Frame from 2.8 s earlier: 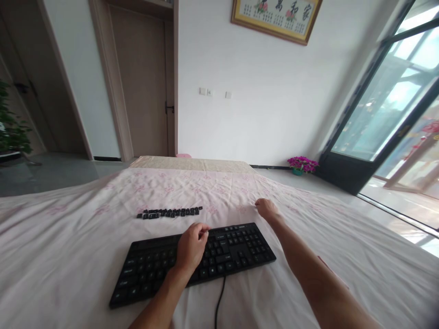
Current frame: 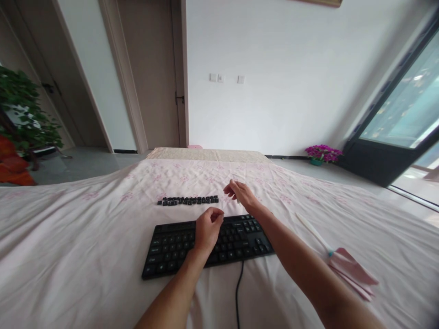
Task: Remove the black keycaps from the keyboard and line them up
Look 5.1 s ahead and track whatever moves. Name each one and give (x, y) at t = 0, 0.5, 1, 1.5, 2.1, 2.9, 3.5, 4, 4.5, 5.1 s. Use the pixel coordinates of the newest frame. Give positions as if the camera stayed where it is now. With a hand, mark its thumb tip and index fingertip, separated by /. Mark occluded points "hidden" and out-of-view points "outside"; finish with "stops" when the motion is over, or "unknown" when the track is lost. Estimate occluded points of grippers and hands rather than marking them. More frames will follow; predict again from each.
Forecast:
wire keycap puller: (233, 187) (249, 217) (236, 225) (235, 227) (236, 220) (238, 225) (271, 205) (238, 212) hidden hidden
wide black backspace keycap: hidden hidden hidden hidden hidden hidden (237, 223) (232, 214) (230, 202) (224, 200)
left hand: (222, 215)/(223, 215) (227, 225)/(232, 221) (230, 228)/(232, 222) (232, 230)/(233, 224) (234, 230)/(233, 222) (239, 220)/(237, 226) (238, 228)/(238, 224) (230, 214)/(231, 217) (196, 218)/(199, 215) (161, 220)/(162, 219)
right hand: (231, 183)/(225, 193) (248, 201)/(243, 209) (231, 213)/(234, 220) (229, 212)/(234, 220) (231, 203)/(233, 215) (240, 212)/(239, 224) (265, 198)/(253, 212) (238, 211)/(236, 213) (236, 204)/(234, 203) (230, 199)/(228, 198)

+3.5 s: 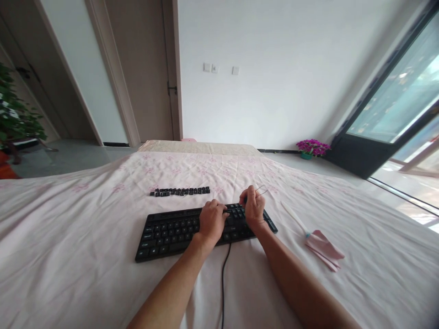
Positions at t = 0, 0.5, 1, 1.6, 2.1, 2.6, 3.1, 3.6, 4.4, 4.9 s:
black keyboard: (209, 229) (207, 229) (207, 229) (206, 229) (209, 228) (210, 228) (211, 228) (209, 227) (199, 219) (201, 226)
wire keycap puller: (257, 193) (227, 200) hidden hidden hidden hidden (304, 235) (291, 240) (259, 204) (260, 214)
wide black backspace keycap: (226, 210) (221, 202) (220, 192) (216, 190) stops
left hand: (227, 214)/(227, 211) (220, 202)/(221, 205) (187, 206)/(190, 203) (154, 209)/(155, 209) (154, 209)/(155, 209) (154, 209)/(155, 210) (153, 212)/(155, 211) (152, 220)/(154, 211) (125, 212)/(126, 201) (138, 220)/(141, 210)
right hand: (251, 186)/(241, 199) (226, 198)/(226, 201) (226, 193)/(225, 193) (221, 189)/(219, 188) (219, 189)/(218, 188) (242, 192)/(243, 196) (266, 207)/(268, 209) (264, 213)/(266, 219) (258, 204)/(260, 205) (255, 210)/(258, 217)

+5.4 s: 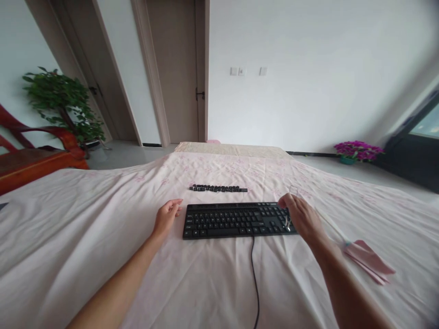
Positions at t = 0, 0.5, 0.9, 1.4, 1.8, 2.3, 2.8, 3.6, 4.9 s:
wire keycap puller: (289, 208) (199, 206) (187, 206) (187, 208) (187, 209) (188, 208) (188, 208) (202, 194) (212, 202)
black tab keycap: hidden hidden hidden hidden hidden hidden hidden (189, 197) (190, 189)
left hand: (181, 204)/(182, 202) (181, 210)/(184, 207) (183, 210)/(186, 209) (189, 214)/(191, 214) (190, 213)/(190, 216) (190, 215)/(192, 213) (190, 213)/(192, 212) (191, 201)/(190, 198) (188, 191)/(188, 189)
right hand: (286, 202)/(280, 206) (199, 199)/(199, 203) (188, 204)/(190, 207) (188, 205)/(188, 207) (189, 207)/(188, 211) (188, 204)/(190, 207) (191, 204)/(191, 208) (210, 190)/(204, 193) (220, 193)/(216, 198)

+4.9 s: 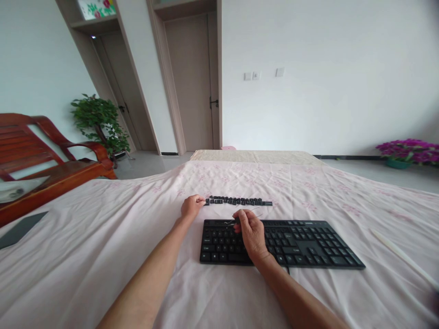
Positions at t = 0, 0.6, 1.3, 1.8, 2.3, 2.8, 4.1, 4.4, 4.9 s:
wire keycap puller: (233, 221) (232, 221) (213, 224) (210, 229) (218, 228) (214, 218) (213, 199) (215, 198) (221, 224)
small black keycap: hidden hidden hidden hidden hidden (207, 220) (210, 203) stops
left hand: (204, 203)/(204, 202) (204, 204)/(205, 202) (209, 223)/(211, 223) (215, 235)/(211, 236) (216, 234)/(218, 229) (210, 223)/(205, 208) (200, 218)/(204, 212) (200, 218)/(204, 213) (208, 224)/(213, 223)
right hand: (241, 211)/(236, 216) (243, 210)/(236, 216) (213, 220)/(211, 228) (208, 222)/(209, 233) (220, 219)/(214, 228) (214, 216)/(212, 219) (214, 203)/(213, 202) (213, 196)/(215, 200) (218, 211)/(219, 220)

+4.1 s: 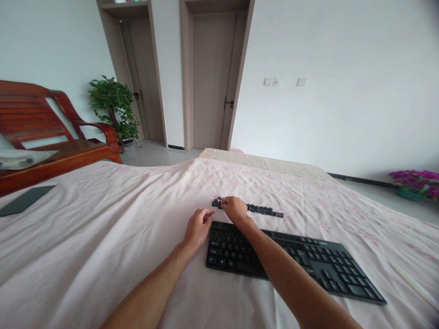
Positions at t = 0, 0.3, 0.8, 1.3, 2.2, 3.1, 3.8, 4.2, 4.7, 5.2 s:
wire keycap puller: (224, 201) (226, 200) (236, 230) (229, 233) (234, 234) (233, 206) hidden hidden hidden hidden
left hand: (209, 218)/(214, 213) (210, 218)/(214, 214) (220, 227)/(225, 226) (228, 241)/(231, 238) (230, 238)/(231, 236) (212, 219)/(218, 213) (212, 208)/(222, 203) (213, 211)/(223, 209) (212, 210)/(223, 205) (212, 207)/(220, 204)
right hand: (224, 205)/(223, 204) (225, 198)/(225, 203) (236, 216)/(234, 225) (225, 228)/(226, 236) (236, 228)/(233, 238) (232, 209)/(232, 211) (230, 206)/(230, 207) (228, 206)/(228, 207) (227, 207)/(225, 205) (226, 209)/(223, 208)

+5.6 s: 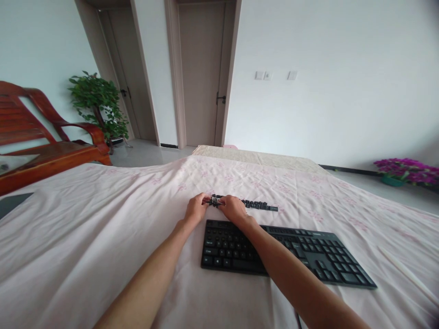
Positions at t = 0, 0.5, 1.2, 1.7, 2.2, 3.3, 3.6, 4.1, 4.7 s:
wire keycap puller: hidden hidden hidden hidden hidden (223, 198) (229, 194) (245, 216) (237, 230)
left hand: (207, 204)/(211, 199) (213, 203)/(214, 201) (212, 203)/(213, 203) (212, 205)/(215, 202) (213, 206)/(214, 204) (209, 200)/(211, 198) (207, 202)/(207, 200) (205, 204)/(205, 198) (226, 233)/(229, 233)
right hand: (221, 206)/(220, 206) (221, 206)/(220, 206) (222, 204)/(220, 203) (220, 204)/(220, 206) (220, 204)/(220, 205) (222, 196)/(224, 203) (228, 190)/(226, 200) (247, 206)/(245, 210) (232, 224)/(231, 236)

